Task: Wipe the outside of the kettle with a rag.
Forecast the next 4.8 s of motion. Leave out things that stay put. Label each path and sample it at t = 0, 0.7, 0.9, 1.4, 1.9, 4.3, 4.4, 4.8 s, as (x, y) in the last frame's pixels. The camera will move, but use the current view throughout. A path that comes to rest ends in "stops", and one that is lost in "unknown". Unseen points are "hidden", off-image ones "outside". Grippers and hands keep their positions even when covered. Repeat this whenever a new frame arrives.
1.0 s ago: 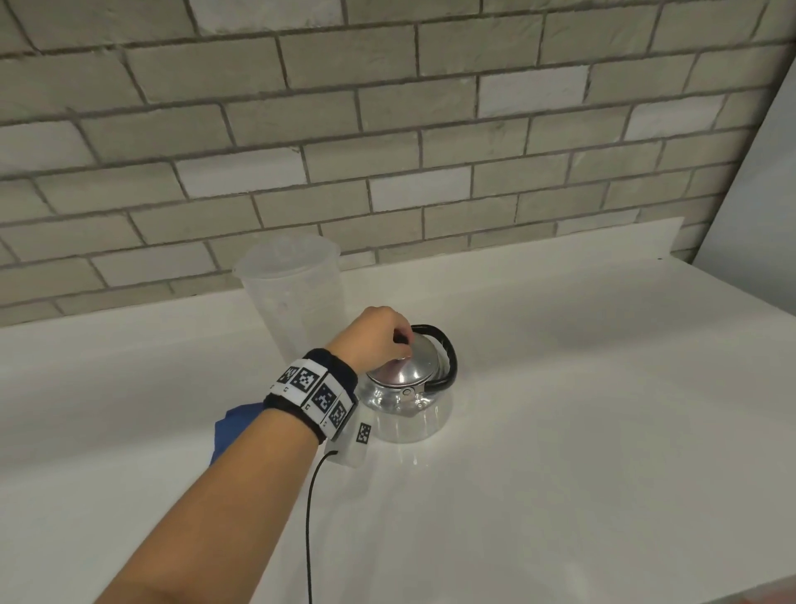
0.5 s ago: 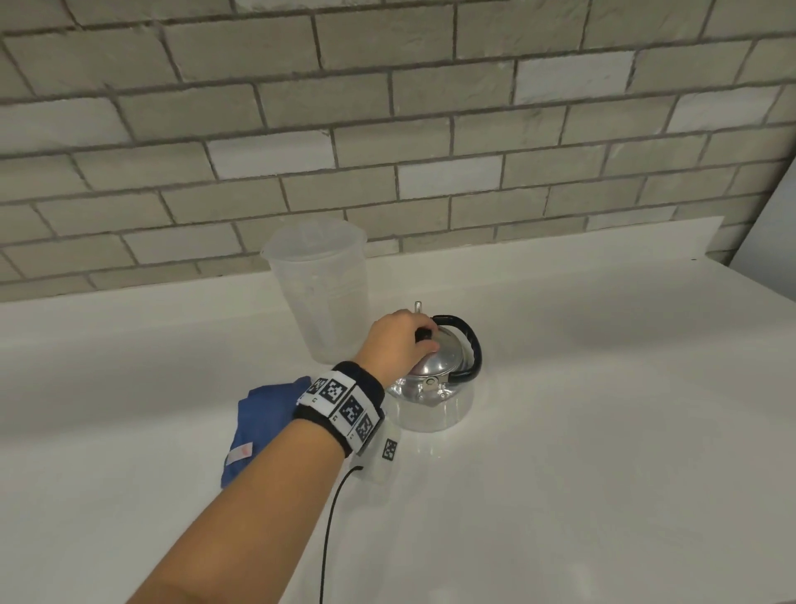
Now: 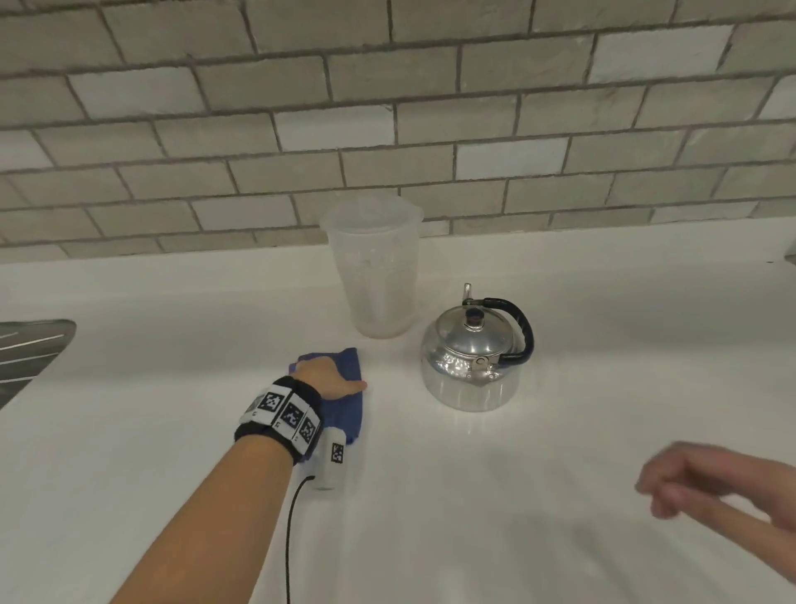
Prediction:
shiny metal kettle with black handle: (471, 362) (473, 364) (472, 365) (461, 373) (442, 381) (468, 368) stops
blue rag: (360, 365) (411, 348) (416, 312) (414, 337) (386, 364) hidden (416, 366) (418, 371)

